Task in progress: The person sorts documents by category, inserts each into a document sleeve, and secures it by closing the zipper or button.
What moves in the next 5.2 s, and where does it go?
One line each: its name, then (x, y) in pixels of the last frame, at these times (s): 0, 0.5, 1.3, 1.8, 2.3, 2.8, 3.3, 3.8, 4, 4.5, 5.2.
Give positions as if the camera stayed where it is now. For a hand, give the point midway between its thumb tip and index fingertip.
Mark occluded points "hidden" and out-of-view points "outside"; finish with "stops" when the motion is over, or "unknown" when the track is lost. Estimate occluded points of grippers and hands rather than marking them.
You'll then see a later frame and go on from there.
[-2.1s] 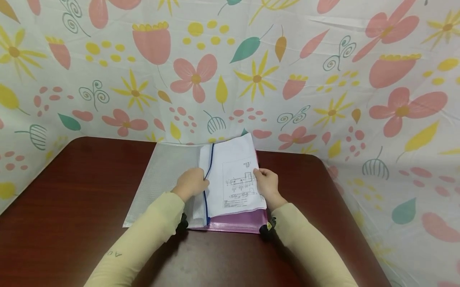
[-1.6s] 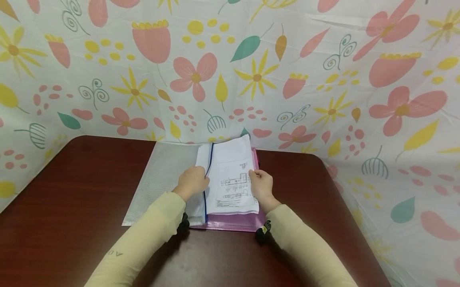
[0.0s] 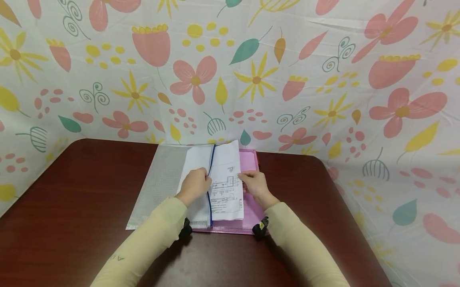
white printed paper sheet: (211, 181) (206, 181) (203, 181) (197, 181) (195, 181) (191, 182) (187, 183) (185, 182) stops
clear mesh document sleeve with blue zipper: (175, 185) (178, 185) (182, 185) stops
right hand: (246, 174) (241, 174) (239, 179) (233, 179) (232, 185) (227, 184) (223, 186) (228, 180) (227, 187) (226, 217) (227, 219)

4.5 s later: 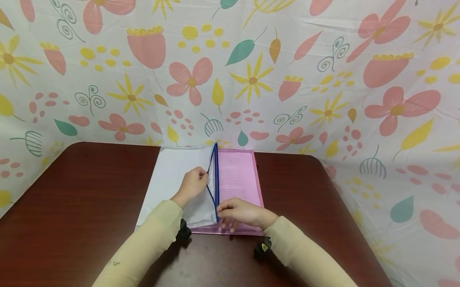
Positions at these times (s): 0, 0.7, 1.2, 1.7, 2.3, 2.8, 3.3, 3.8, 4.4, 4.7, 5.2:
left hand: (215, 175) (214, 178) (216, 182) (223, 190) (224, 198) (225, 205) unknown
right hand: (224, 218) (225, 220) (236, 220) (234, 219) (233, 221) (232, 226) (229, 226) (228, 226) (229, 227) (229, 221) (228, 214)

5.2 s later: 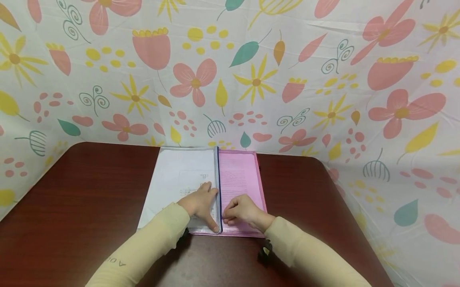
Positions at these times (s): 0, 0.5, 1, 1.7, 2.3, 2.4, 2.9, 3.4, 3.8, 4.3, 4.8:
right hand: (230, 216) (230, 210) (230, 202) (229, 195) (229, 188) (229, 187) (229, 179) (228, 170) (228, 163) (229, 146) (232, 148)

